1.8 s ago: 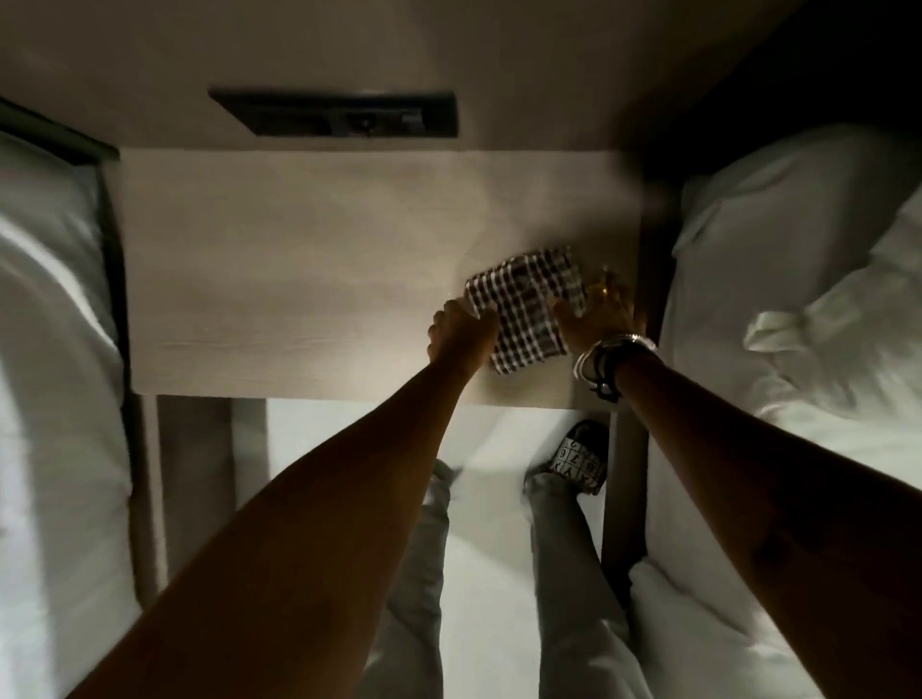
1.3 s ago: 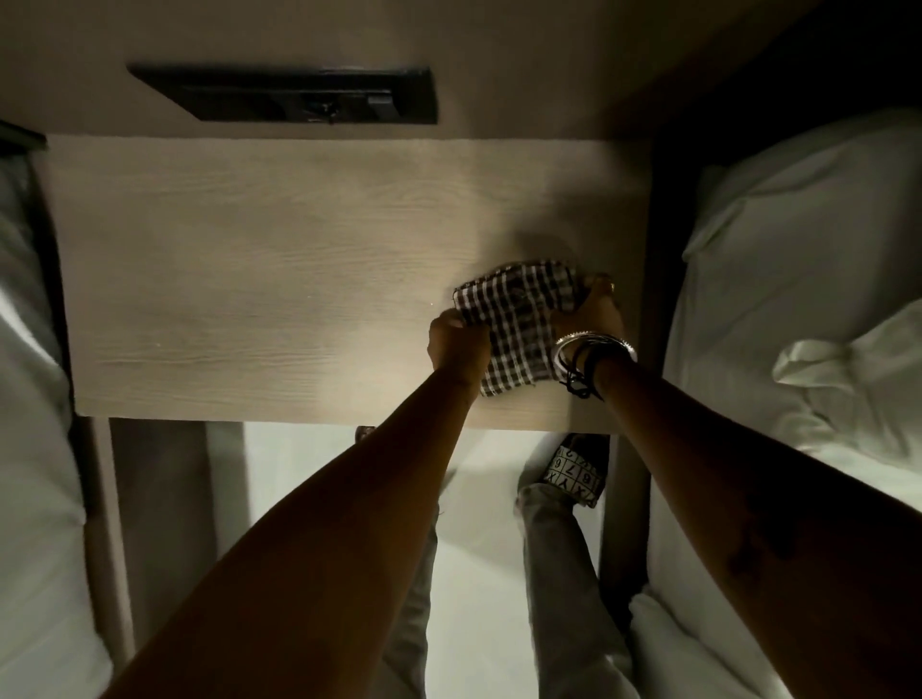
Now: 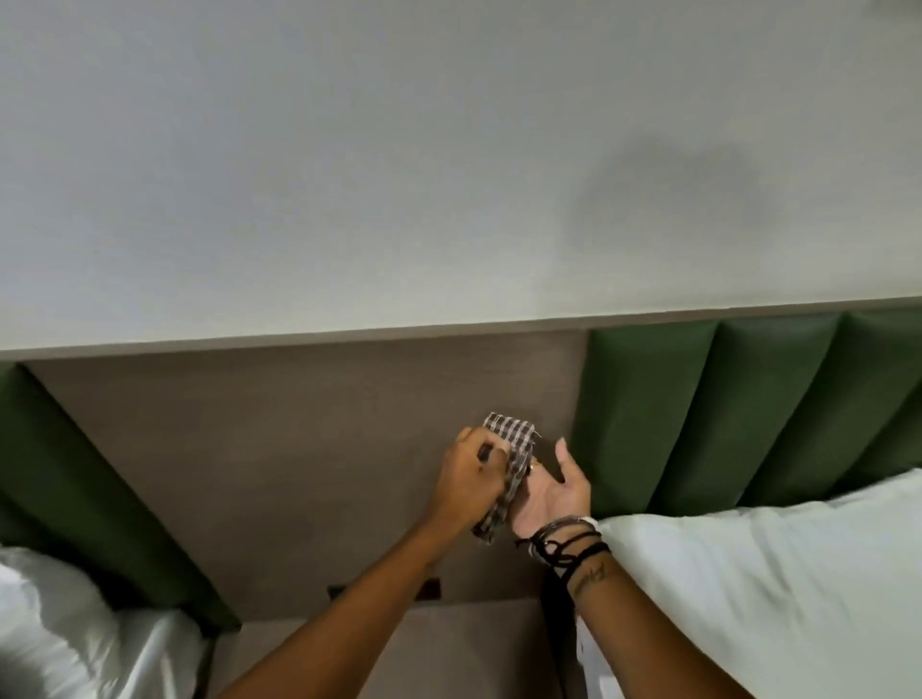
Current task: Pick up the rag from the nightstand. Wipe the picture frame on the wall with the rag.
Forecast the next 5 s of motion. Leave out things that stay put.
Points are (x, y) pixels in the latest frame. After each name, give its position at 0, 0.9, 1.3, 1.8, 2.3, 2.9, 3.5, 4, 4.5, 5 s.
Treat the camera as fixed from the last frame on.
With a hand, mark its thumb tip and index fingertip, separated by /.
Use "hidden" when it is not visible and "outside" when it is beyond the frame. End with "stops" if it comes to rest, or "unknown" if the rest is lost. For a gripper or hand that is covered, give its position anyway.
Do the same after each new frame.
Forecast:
checkered rag: (510, 468) outside outside outside outside outside outside outside outside outside
left hand: (501, 448)/(505, 457) (797, 53)/outside outside outside outside outside outside outside outside outside
right hand: (556, 438)/(498, 443) outside outside outside outside outside outside outside outside outside

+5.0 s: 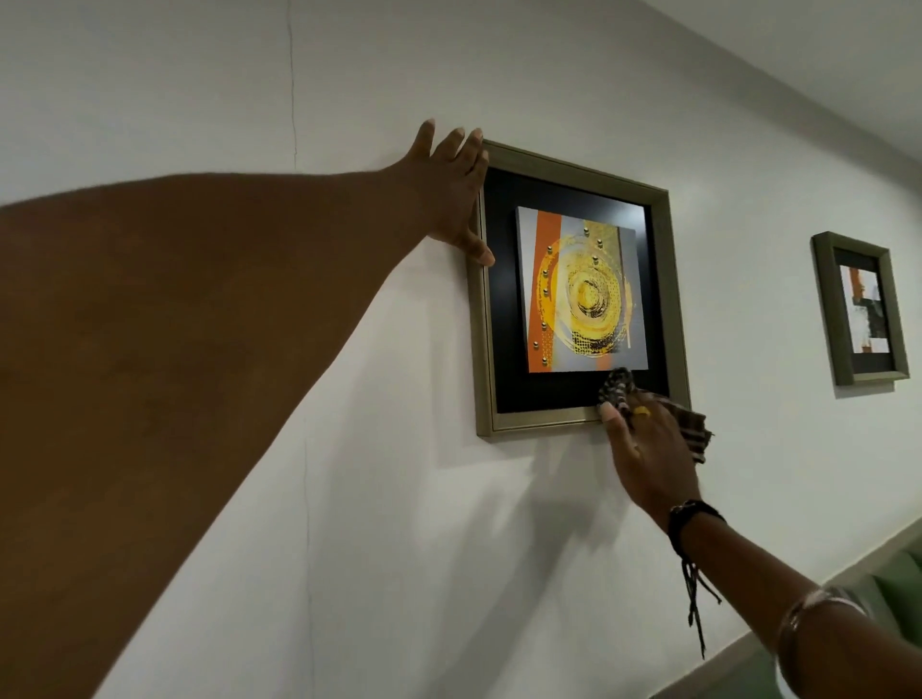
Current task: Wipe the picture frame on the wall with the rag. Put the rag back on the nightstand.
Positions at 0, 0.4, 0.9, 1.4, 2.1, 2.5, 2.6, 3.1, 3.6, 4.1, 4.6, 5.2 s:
checkered rag: (655, 412) (535, 416) (521, 322) (531, 265) (531, 277) (539, 406) (546, 406) (518, 464) outside hidden hidden hidden
left hand: (495, 255)/(482, 145) (492, 254)/(480, 144) (487, 249)/(481, 145) (487, 242)/(481, 148) (486, 255)/(481, 150) (488, 255)/(479, 148) (490, 255)/(480, 147) (519, 363)/(475, 349) outside unknown
right hand: (610, 407)/(609, 412) (485, 453)/(500, 393) (449, 333)/(494, 274) (474, 310)/(498, 240) (480, 314)/(503, 254) (502, 439)/(512, 382) (521, 437)/(519, 389) (505, 442)/(501, 452) outside unknown

